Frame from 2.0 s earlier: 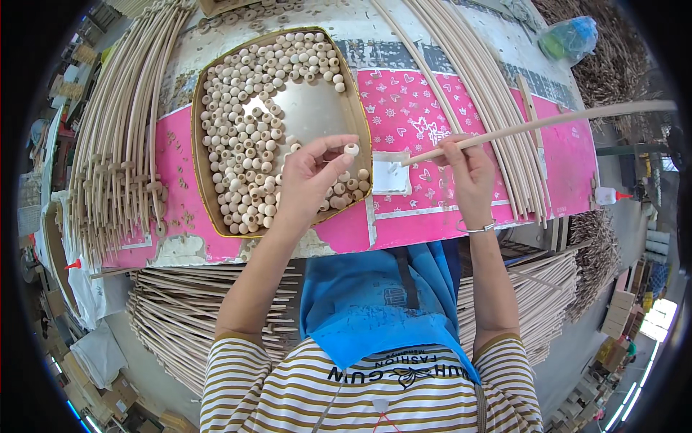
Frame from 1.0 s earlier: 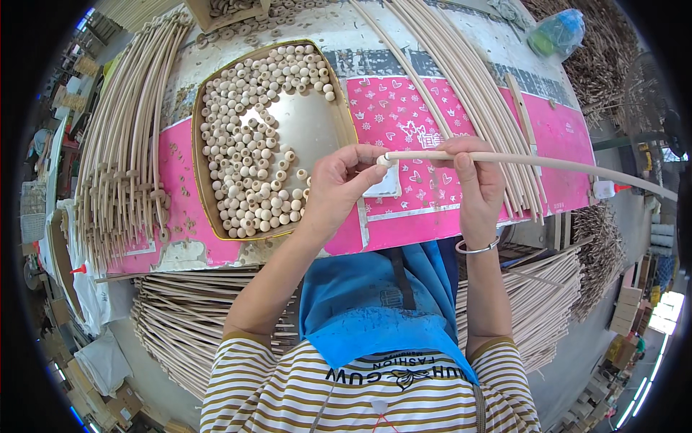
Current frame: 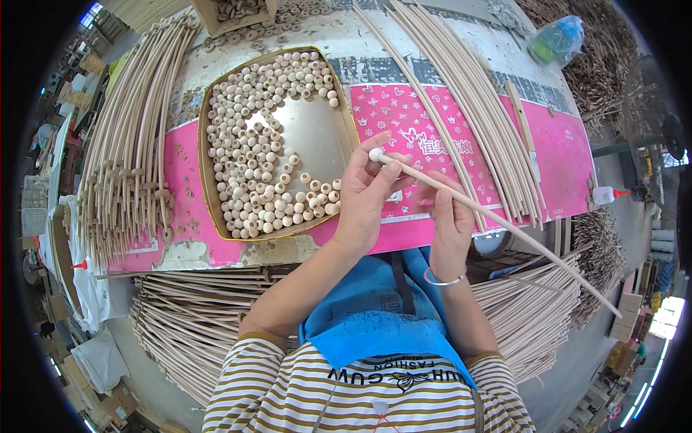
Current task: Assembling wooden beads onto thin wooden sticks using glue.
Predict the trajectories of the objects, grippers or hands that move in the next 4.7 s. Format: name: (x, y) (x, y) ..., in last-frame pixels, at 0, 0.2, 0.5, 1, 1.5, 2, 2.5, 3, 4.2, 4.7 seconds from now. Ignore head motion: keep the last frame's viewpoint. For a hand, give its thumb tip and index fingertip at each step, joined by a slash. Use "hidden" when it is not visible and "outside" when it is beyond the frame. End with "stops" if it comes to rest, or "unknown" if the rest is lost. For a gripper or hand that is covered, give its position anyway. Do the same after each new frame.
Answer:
thin wooden stick: (492, 216) (464, 217) (440, 217) (440, 233) (561, 310) hidden hidden hidden hidden hidden
round wooden bead: (376, 155) (357, 144) (334, 128) (345, 109) (603, 267) hidden hidden hidden hidden hidden
thin wooden stick: hidden hidden hidden hidden hidden hidden hidden (463, 111) (525, 121) (537, 145)
round wooden bead: hidden hidden hidden hidden hidden hidden hidden (314, 159) (350, 164) (381, 168)
left hand: (393, 162)/(385, 134) (375, 153)/(369, 125) (338, 126)/(349, 110) (357, 111)/(363, 84) (395, 170)/(392, 177) (300, 157)/(304, 130) (281, 172)/(282, 164) (306, 164)/(315, 151) (347, 167)/(350, 157) (381, 174)/(382, 159)
right hand: (442, 194)/(429, 187) (480, 243)/(489, 229) (488, 269)/(491, 255) (460, 277)/(461, 266) (544, 322)/(550, 323) (481, 182)/(500, 169) (479, 176)/(483, 174) (489, 173)/(490, 174) (449, 143)/(444, 142) (471, 145)/(460, 144)

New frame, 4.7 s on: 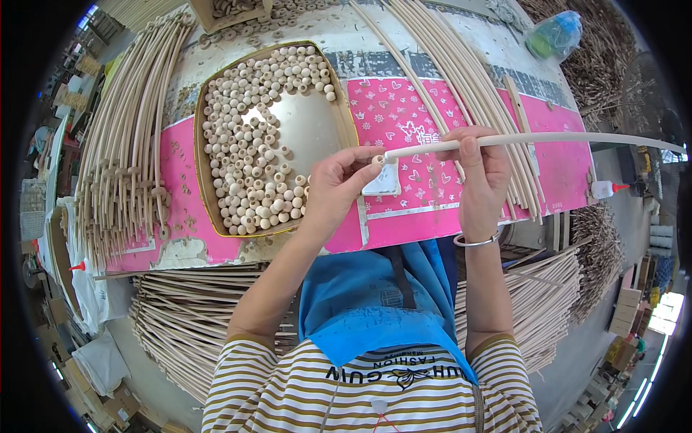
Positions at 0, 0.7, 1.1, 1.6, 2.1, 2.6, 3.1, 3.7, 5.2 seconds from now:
thin wooden stick: (535, 137) (519, 180) (515, 199) (468, 224) (551, 278) hidden hidden hidden hidden
round wooden bead: (378, 161) (373, 167) (382, 158) (306, 121) hidden hidden hidden hidden hidden
thin wooden stick: hidden hidden hidden hidden hidden hidden (463, 96) (499, 114) (524, 143)
left hand: (378, 167)/(379, 153) (372, 170)/(379, 156) (397, 167)/(394, 139) (316, 121)/(320, 101) (439, 137)/(435, 97) (369, 164)/(377, 145) (264, 135)/(264, 120) (271, 119)/(267, 114) (384, 164)/(390, 156)
right hand: (469, 138)/(458, 137) (441, 171)/(436, 167) (459, 175)/(446, 169) (497, 258)/(505, 247) (525, 300)/(519, 292) (557, 267)/(564, 261) (499, 171)/(498, 167) (398, 150)/(401, 151) (457, 146)/(443, 144)

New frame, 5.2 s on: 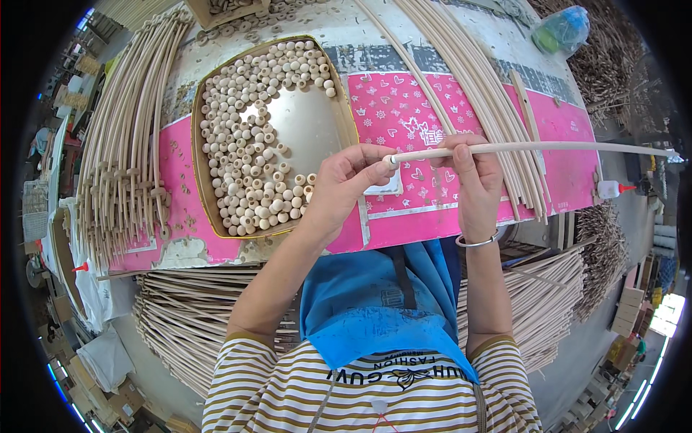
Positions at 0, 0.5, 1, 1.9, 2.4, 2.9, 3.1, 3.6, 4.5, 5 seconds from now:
thin wooden stick: (532, 145) (525, 192) (503, 212) (436, 214) (510, 257) hidden hidden hidden hidden hidden
round wooden bead: (389, 162) (384, 165) (386, 149) (332, 116) hidden hidden hidden hidden hidden hidden
thin wooden stick: (431, 94) (431, 94) (431, 94) (431, 94) (431, 94) (431, 94) (431, 94) (464, 102) (432, 87) (488, 88)
left hand: (385, 164)/(392, 156) (382, 167)/(388, 159) (407, 156)/(404, 127) (331, 105)/(356, 98) (435, 145)/(425, 88) (431, 186)/(421, 131) (429, 207)/(423, 141) (385, 212)/(364, 132) (349, 180)/(317, 110) (333, 177)/(333, 167)
right hand: (461, 147)/(447, 144) (446, 174)/(442, 166) (450, 184)/(433, 179) (475, 261)/(477, 249) (504, 293)/(497, 282) (560, 284)/(568, 277) (495, 201)/(500, 192) (485, 162)/(479, 159) (423, 152)/(413, 162) (402, 148)/(405, 146)

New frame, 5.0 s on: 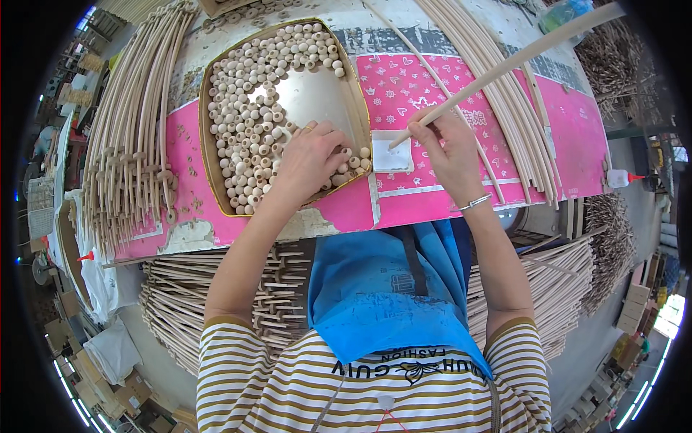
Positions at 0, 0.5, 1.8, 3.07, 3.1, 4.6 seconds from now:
thin wooden stick: (500, 69) (473, 62) (543, 122) (467, 213) (468, 216) hidden
round wooden bead: (346, 154) (350, 141) (393, 141) (310, 91) (315, 85) hidden
left hand: (344, 156)/(344, 146) (350, 146)/(354, 130) (392, 145)/(395, 133) (323, 85)/(329, 71) (321, 80)/(332, 70) (301, 119)/(306, 100)
right hand: (414, 124)/(417, 122) (410, 128)/(412, 127) (473, 121)/(461, 116) (511, 252)/(519, 243) (509, 254)/(515, 246) (514, 162)/(519, 167)

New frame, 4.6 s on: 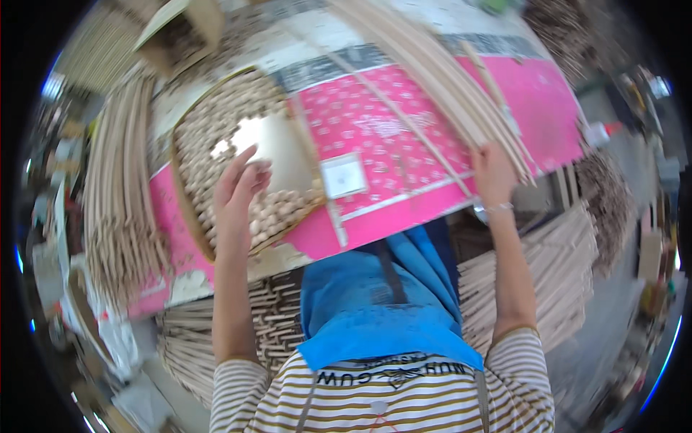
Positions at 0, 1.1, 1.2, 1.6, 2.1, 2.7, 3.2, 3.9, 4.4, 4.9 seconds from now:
thin wooden stick: (427, 84) (413, 70) (429, 77) (471, 85) (471, 102) (481, 161) (477, 177) (495, 215) (460, 248) (510, 243)
round wooden bead: hidden (290, 183) (294, 183) (322, 173) (338, 174) (338, 179) (341, 167) (339, 141) (290, 95) hidden
left hand: (252, 169)/(254, 150) (292, 188)/(295, 170) (294, 187)/(297, 171) (323, 180)/(323, 164) (342, 179)/(342, 166) (335, 184)/(337, 169) (341, 173)/(346, 158) (350, 143)/(347, 119) (279, 89)/(293, 80) (399, 85)/(399, 56)
right hand: (476, 151)/(482, 154) (355, 162)/(358, 159) (360, 158)/(362, 155) (404, 121)/(399, 123) (396, 134)/(390, 133) (388, 170)/(388, 166) (417, 170)/(409, 165) (440, 222)/(440, 206) (469, 262)/(474, 251) (514, 274)/(512, 262)

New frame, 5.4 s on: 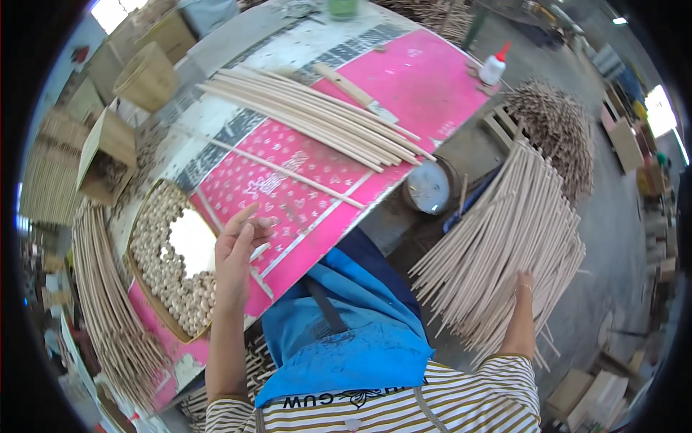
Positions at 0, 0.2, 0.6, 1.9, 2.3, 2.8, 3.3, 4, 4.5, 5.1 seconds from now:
thin wooden stick: hidden hidden hidden (297, 100) (292, 102) (291, 127) (229, 125) (244, 161) (251, 184) (274, 203)
round wooden bead: hidden hidden hidden hidden hidden hidden (202, 270) (221, 254) (224, 256) (220, 262)
left hand: (247, 226)/(253, 207) (225, 247)/(229, 228) (228, 255)/(232, 235) (196, 239)/(188, 222) (192, 258)/(193, 247) (181, 257)/(177, 249) (198, 274)/(200, 263) (222, 259)/(219, 243) (227, 262)/(223, 245) (221, 268)/(215, 251)
right hand: (521, 268)/(530, 267) (526, 243)/(535, 241) (375, 137)/(388, 113) (378, 168)/(381, 156) (370, 156)/(374, 157) (252, 209)/(254, 207) (233, 228)/(237, 225) (225, 204)/(226, 210) (227, 228)/(228, 228) (237, 245)/(239, 242)

